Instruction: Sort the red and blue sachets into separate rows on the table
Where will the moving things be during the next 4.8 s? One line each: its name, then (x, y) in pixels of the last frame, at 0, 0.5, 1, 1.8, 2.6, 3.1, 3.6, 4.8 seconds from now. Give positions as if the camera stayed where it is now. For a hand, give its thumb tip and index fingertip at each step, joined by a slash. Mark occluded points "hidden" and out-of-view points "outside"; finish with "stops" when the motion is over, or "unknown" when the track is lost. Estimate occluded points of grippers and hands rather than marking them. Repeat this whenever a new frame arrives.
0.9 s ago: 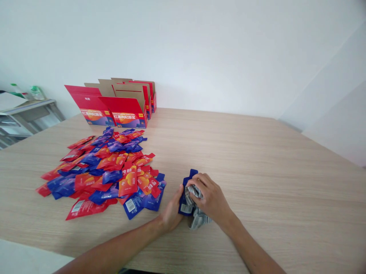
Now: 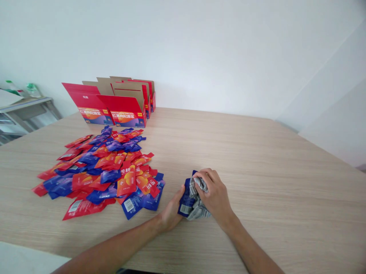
blue sachet: (187, 197) (184, 192) (180, 188) (183, 191) (186, 197) (183, 188) (186, 197) hidden
gray striped cloth: (198, 200) (198, 199) (198, 201) (192, 212) (194, 205) (193, 217) (196, 204) (282, 213)
left hand: (188, 184)/(197, 189) (182, 180)/(188, 181) (181, 178)/(184, 177) (180, 178)/(192, 183) (184, 182)/(192, 189) (177, 176)/(189, 184) (184, 181)/(193, 188) unknown
right hand: (196, 180)/(193, 179) (201, 178)/(198, 179) (200, 184)/(196, 184) (183, 193)/(181, 193) (189, 187)/(185, 186) (182, 199)/(180, 197) (191, 187)/(187, 186) (261, 182)/(262, 184)

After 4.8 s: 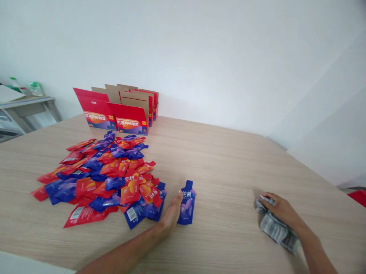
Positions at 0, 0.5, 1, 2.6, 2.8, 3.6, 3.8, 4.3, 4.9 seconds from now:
gray striped cloth: (276, 227) (287, 223) stops
pile of red and blue sachets: (104, 175) (104, 175) (104, 175) (107, 175) (109, 174) (119, 176) (122, 176) (137, 175) (163, 175)
right hand: (256, 197)/(257, 199) (267, 178)/(267, 188) (219, 184)/(218, 191) (130, 162)/(136, 151) (116, 163)/(125, 149) (130, 166)/(133, 154) (134, 166)/(137, 155) (150, 165)/(149, 154) (171, 162)/(170, 153)

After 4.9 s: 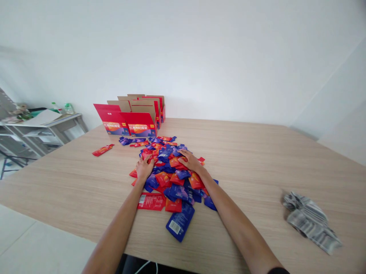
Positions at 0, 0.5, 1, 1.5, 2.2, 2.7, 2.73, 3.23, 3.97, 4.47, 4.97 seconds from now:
pile of red and blue sachets: (170, 172) (184, 169) (191, 169) (189, 166) (195, 163) stops
red sachet: (152, 201) (152, 201) (152, 201) (152, 201) (176, 193) (184, 186) (184, 185) (187, 185) (140, 197) (121, 199) (101, 200)
blue sachet: (180, 221) (180, 221) (180, 221) (180, 221) (183, 214) (194, 200) (195, 200) (200, 203) stops
left hand: (152, 159)/(150, 155) (165, 157)/(163, 152) (174, 156)/(170, 150) (165, 167)/(164, 157) (171, 197)/(172, 178) (182, 188)/(180, 173) (183, 188)/(181, 174) (176, 189)/(182, 186) (134, 197)/(135, 194) unknown
right hand: (178, 160)/(176, 152) (191, 157)/(189, 150) (199, 156)/(197, 149) (201, 158)/(197, 149) (178, 229)/(172, 204) (189, 211)/(184, 192) (190, 211)/(184, 192) (194, 210)/(192, 201) (193, 206)/(192, 203) (193, 208)/(191, 201) (196, 191)/(194, 189)

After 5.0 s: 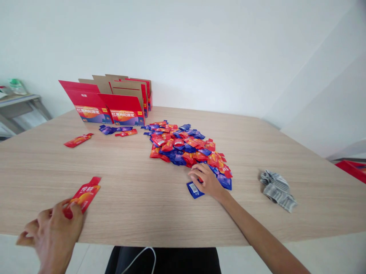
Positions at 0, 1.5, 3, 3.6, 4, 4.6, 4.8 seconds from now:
red sachet: hidden (139, 200) (104, 203) (100, 201) stops
left hand: (80, 207)/(72, 198) (87, 202)/(91, 190) (89, 201)/(90, 189) (87, 201)/(89, 191) (88, 201)/(90, 189) (89, 203)/(90, 188) (89, 204)/(89, 189)
right hand: (192, 176)/(189, 175) (145, 217)/(134, 210) (91, 227)/(93, 212) (84, 235)/(89, 212) (153, 182)/(153, 171) (190, 163)/(187, 158) (193, 159)/(189, 155)

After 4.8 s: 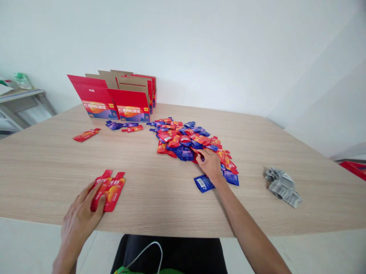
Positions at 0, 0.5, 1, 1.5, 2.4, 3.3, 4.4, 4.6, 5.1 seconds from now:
red sachet: (100, 189) (100, 189) (100, 189) (100, 189) (87, 168) (80, 171) stops
red sachet: (113, 193) (113, 193) (113, 193) (113, 193) (101, 170) stops
red sachet: (198, 155) (174, 178) (151, 197) (127, 194) (113, 172) stops
red sachet: hidden hidden hidden hidden (164, 137) (165, 137) (137, 168) (128, 169) (126, 170)
left hand: (101, 195)/(100, 181) (105, 198)/(109, 185) (109, 199)/(114, 185) (109, 196)/(111, 184) (101, 176)/(103, 166) (101, 177)/(103, 166) (110, 186)/(115, 172) stops
right hand: (200, 155)/(196, 151) (178, 182)/(169, 179) (149, 217)/(147, 196) (119, 214)/(123, 193) (103, 186)/(110, 170) (169, 146)/(166, 141) (132, 181)/(131, 178) (123, 183)/(121, 179) (124, 170)/(124, 161)

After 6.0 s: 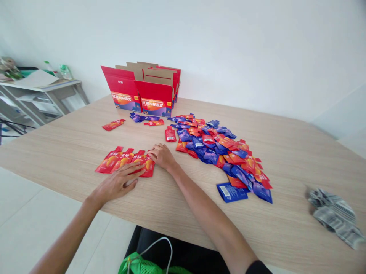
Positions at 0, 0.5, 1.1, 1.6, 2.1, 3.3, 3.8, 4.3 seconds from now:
left hand: (136, 181)/(146, 174) (136, 181)/(146, 173) (137, 181)/(146, 169) (142, 172)/(139, 155) unknown
right hand: (149, 154)/(147, 155) (151, 155)/(149, 152) (149, 152)/(150, 151) (146, 146)/(150, 151) (138, 149)/(145, 155) (141, 150)/(149, 157) (144, 151)/(150, 155) (148, 152)/(152, 154)

